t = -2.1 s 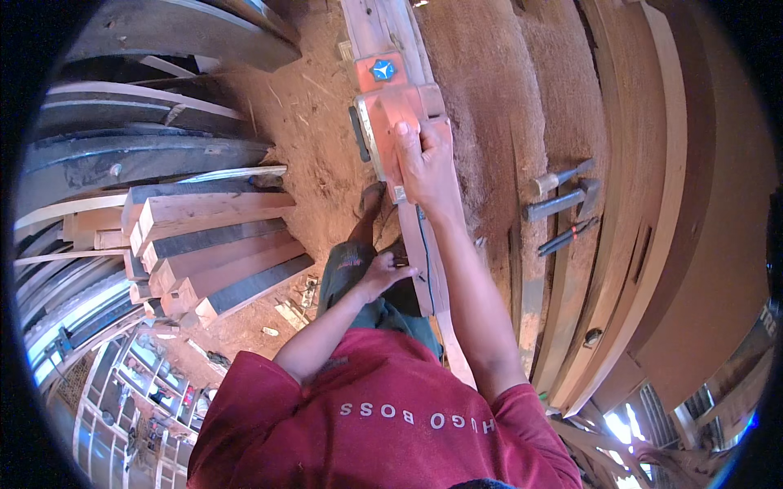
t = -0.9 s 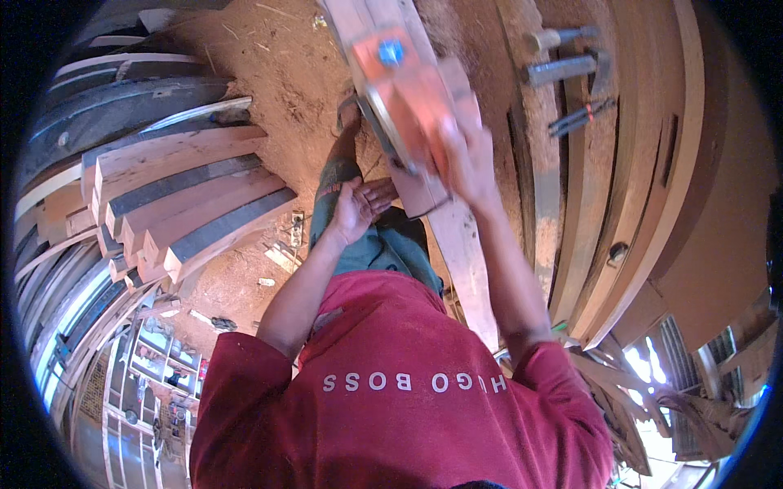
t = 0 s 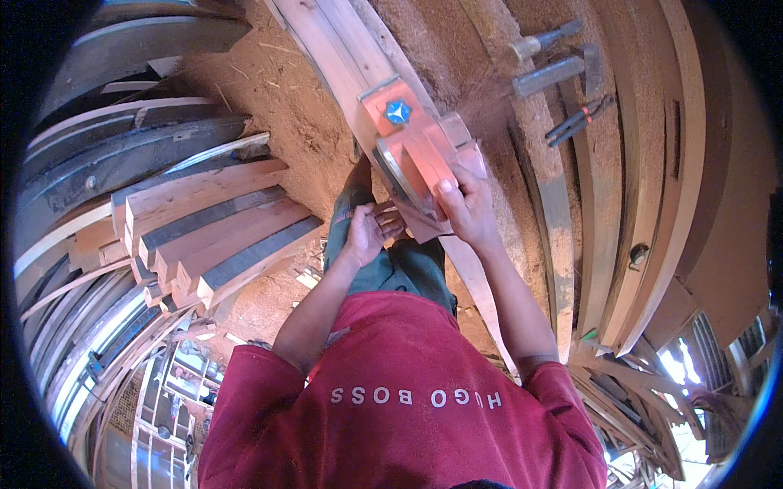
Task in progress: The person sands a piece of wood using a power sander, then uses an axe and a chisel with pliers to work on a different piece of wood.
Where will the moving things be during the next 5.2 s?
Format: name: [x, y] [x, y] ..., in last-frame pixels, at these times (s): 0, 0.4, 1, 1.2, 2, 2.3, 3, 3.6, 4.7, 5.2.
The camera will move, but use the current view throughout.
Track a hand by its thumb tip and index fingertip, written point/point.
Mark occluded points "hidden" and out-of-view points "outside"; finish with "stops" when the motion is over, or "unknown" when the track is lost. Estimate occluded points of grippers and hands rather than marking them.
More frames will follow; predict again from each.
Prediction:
orange electric hand planer: [418, 147] [358, 39] outside outside [580, 284] [584, 341] [586, 341] [581, 341] [577, 331] [574, 313]
smooth pinkish wooden plank: [349, 67] [311, 6] [344, 63] [342, 63] [366, 78] [390, 102] [507, 399] [506, 410] [380, 90] [371, 75]
left hand: [370, 203]/[393, 204] [386, 187]/[390, 181] [391, 179]/[382, 168] [390, 180]/[381, 168] [405, 180]/[392, 181] [451, 185]/[421, 181] [465, 417]/[561, 372] [471, 434]/[557, 401] [408, 160]/[411, 149] [402, 140]/[409, 130]
right hand: [438, 183]/[432, 178] [364, 46]/[369, 55] outside unknown

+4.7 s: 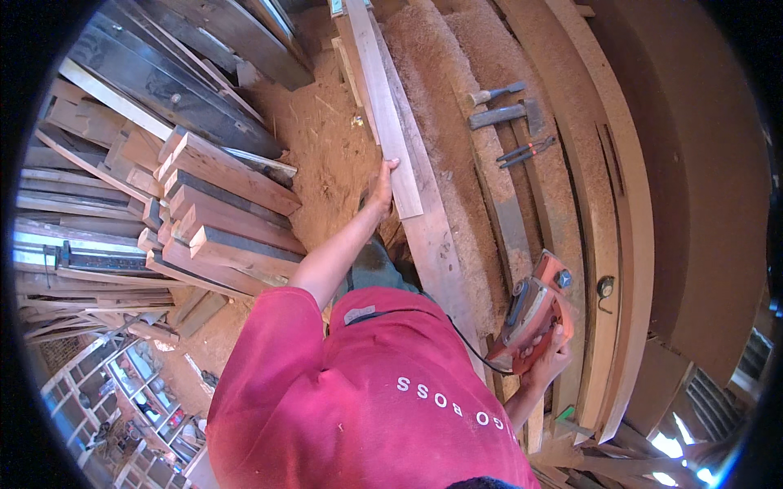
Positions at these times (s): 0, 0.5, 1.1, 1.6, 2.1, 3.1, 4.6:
orange electric hand planer: [533, 315] [519, 268] [423, 212] [417, 203] [391, 126] [387, 121] [381, 82]
smooth pinkish wooden plank: [384, 116] [382, 110] [385, 136] [386, 135] [379, 121] [373, 95] [367, 74]
left hand: [392, 164]/[397, 168] [391, 154]/[399, 156] [368, 186]/[372, 159] [370, 192]/[378, 165] [369, 193]/[380, 170] [369, 199]/[377, 183] [367, 195]/[376, 180]
right hand: [561, 326]/[547, 334] [535, 288]/[531, 305] [441, 234]/[431, 245] [428, 231]/[423, 241] [396, 116]/[397, 142] [393, 125]/[393, 141] [384, 101]/[386, 115]

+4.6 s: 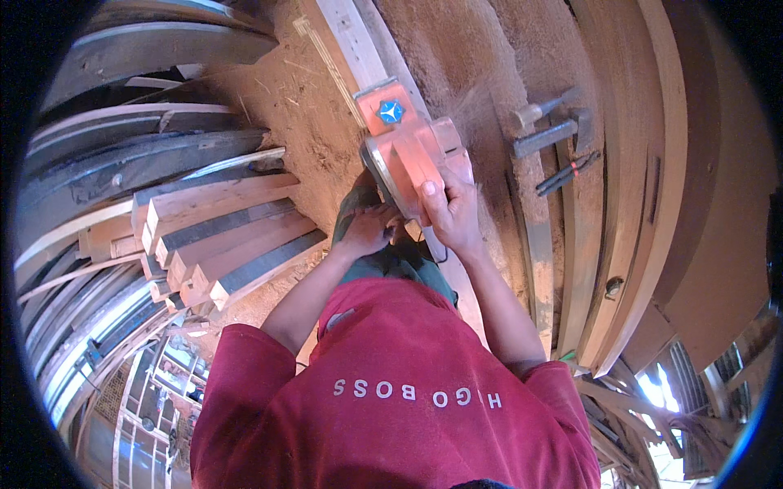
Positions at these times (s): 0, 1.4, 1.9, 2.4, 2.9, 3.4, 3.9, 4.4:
orange electric hand planer: [414, 153] outside [541, 318] [547, 329] [566, 306] [572, 320] [572, 327] [572, 327]
smooth pinkish wooden plank: [365, 67] [368, 84] [369, 95] [369, 95] [369, 95] [369, 95] [374, 97] [427, 180]
left hand: [392, 227]/[398, 205] [403, 200]/[390, 163] [337, 162]/[337, 158] [357, 210]/[351, 202] [336, 273]/[327, 267] [397, 257]/[380, 233] [396, 83]/[337, 73] [426, 135]/[392, 119]
right hand: [421, 184]/[418, 178] outside [541, 328]/[540, 325] [555, 332]/[555, 327] [576, 310]/[574, 307] [578, 327]/[581, 331] [515, 348]/[522, 349] [468, 319]/[503, 306]

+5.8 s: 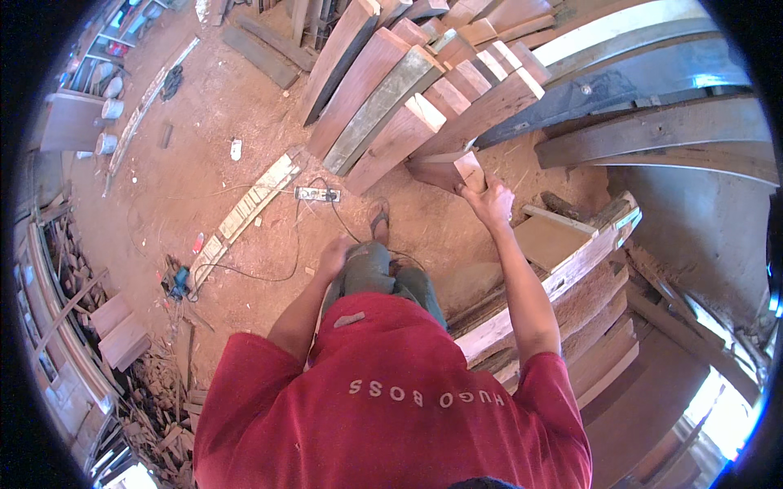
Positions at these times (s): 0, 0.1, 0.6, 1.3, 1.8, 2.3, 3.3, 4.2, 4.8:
smooth pinkish wooden plank: [447, 171] [451, 164] [462, 139] [464, 131] [426, 147] hidden hidden hidden hidden
weathered gray wooden board: [259, 56] [259, 56] [259, 56] [259, 56] [259, 56] [259, 56] [259, 56] [251, 49] [180, 31]
left hand: [346, 238]/[346, 237] [318, 258]/[323, 262] [305, 252]/[312, 252] [314, 280]/[318, 280] [271, 292]/[271, 293] [192, 257]/[196, 256] [186, 104]/[188, 108] [193, 103]/[194, 100] [194, 78]/[203, 86]
right hand: [462, 188]/[484, 179] [469, 177]/[489, 170] [490, 138]/[507, 122] [497, 122]/[509, 99] [473, 117]/[491, 112] [329, 172]/[339, 159] [257, 52]/[266, 50] [270, 87]/[289, 67] [177, 50]/[187, 72]

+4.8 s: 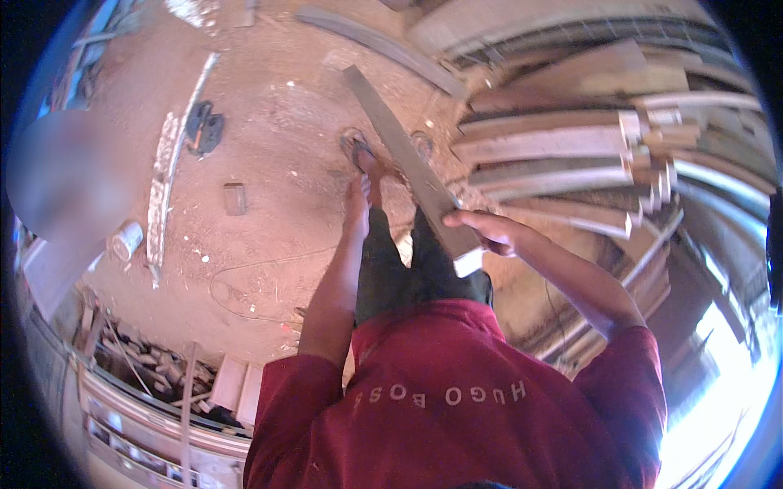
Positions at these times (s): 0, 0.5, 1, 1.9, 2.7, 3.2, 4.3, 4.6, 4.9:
weathered gray wooden board: [410, 165] [519, 310] [534, 315] [475, 415] [494, 337] [537, 390] [613, 357] [620, 348] [627, 342]
left hand: [360, 178]/[365, 177] [505, 248]/[500, 254] [532, 361]/[534, 316] [496, 450]/[510, 417] [558, 394]/[559, 361] [583, 397]/[583, 374] [635, 376]/[642, 361] [643, 368]/[653, 351] [649, 357]/[658, 340]
right hand: [445, 220]/[440, 226] [492, 428]/[489, 392] [463, 384]/[461, 371] [452, 435]/[464, 431] [489, 424]/[505, 427] [523, 431]/[528, 439] [569, 391]/[573, 397] [580, 379]/[583, 388] [593, 374]/[595, 382]

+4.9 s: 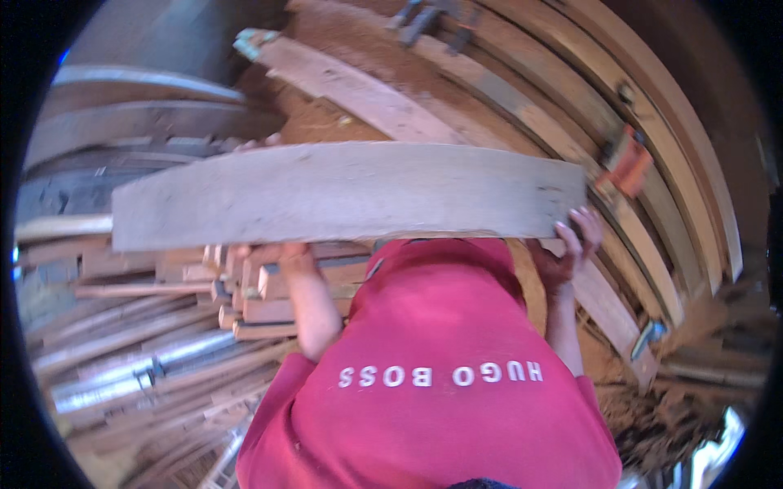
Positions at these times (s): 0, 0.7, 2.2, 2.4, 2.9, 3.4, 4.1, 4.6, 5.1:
weathered gray wooden board: [355, 193] [275, 90] [273, 54] [275, 53] [351, 80] [408, 124] [403, 129] [396, 138] [395, 135]
left hand: [248, 239]/[236, 157] [228, 138]/[233, 78] [233, 93]/[274, 27] [251, 97]/[285, 38] [308, 62]/[334, 64] [344, 91]/[361, 108] [350, 93]/[362, 103] [364, 116]/[362, 117] [359, 123]/[355, 118]
right hand: [527, 234]/[558, 224] [499, 175]/[531, 163] [474, 181]/[510, 173] [472, 175]/[511, 166] [503, 201]/[571, 192] [531, 191]/[542, 204] [535, 212]/[539, 222] [538, 228]/[552, 227] [545, 215]/[562, 213]

